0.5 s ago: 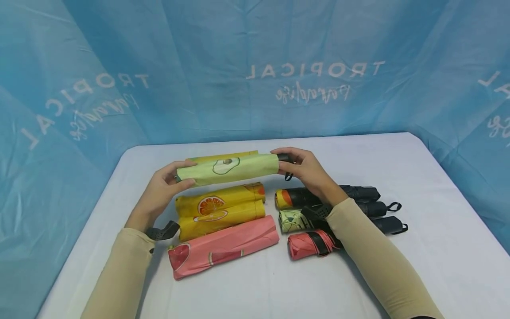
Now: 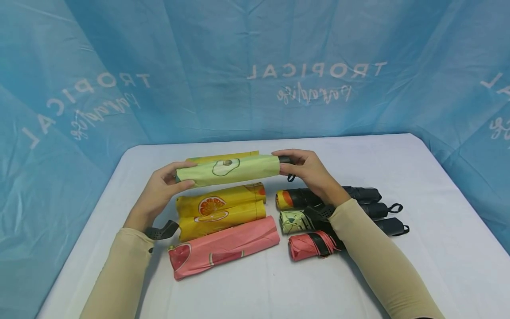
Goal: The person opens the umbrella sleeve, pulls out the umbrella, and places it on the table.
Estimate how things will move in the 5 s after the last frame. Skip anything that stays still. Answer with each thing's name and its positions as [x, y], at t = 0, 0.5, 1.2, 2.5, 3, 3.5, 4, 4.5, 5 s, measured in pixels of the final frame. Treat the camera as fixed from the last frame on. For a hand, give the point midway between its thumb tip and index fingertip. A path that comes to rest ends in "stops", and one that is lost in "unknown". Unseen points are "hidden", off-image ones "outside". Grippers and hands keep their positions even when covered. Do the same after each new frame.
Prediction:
green avocado-print umbrella sleeve: [229, 169] [224, 168] [222, 166] [213, 163] [213, 166] [210, 166] [207, 167] [208, 175] [216, 181]
black folded umbrella with yellow tip: [284, 160] [283, 161] [281, 159] [279, 154] [286, 152] [294, 151] [308, 148] [319, 159] [326, 165]
left hand: [191, 173] [186, 173] [184, 171] [177, 169] [176, 169] [174, 169] [171, 169] [173, 173] [184, 181]
right hand: [271, 160] [273, 159] [277, 155] [301, 143] [312, 141] [327, 139] [349, 138] [356, 147] [358, 155]

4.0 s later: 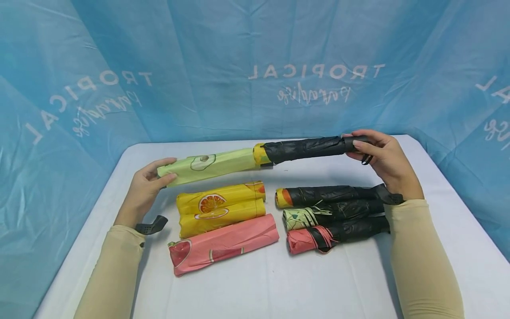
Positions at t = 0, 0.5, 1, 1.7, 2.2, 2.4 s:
green avocado-print umbrella sleeve: [207, 166] [208, 174] [216, 180] stops
black folded umbrella with yellow tip: [307, 149] [317, 159] [324, 166] [324, 178] stops
left hand: [172, 168] [174, 171] [184, 179] [187, 182] [178, 174] [169, 167]
right hand: [347, 139] [354, 148] [356, 156] [351, 171] [356, 159] [343, 145]

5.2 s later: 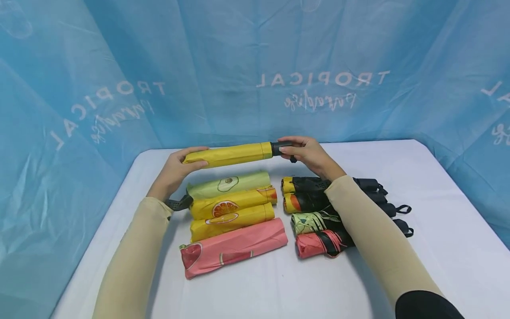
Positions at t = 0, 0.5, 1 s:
right hand: [275, 145] [283, 140] [297, 139]

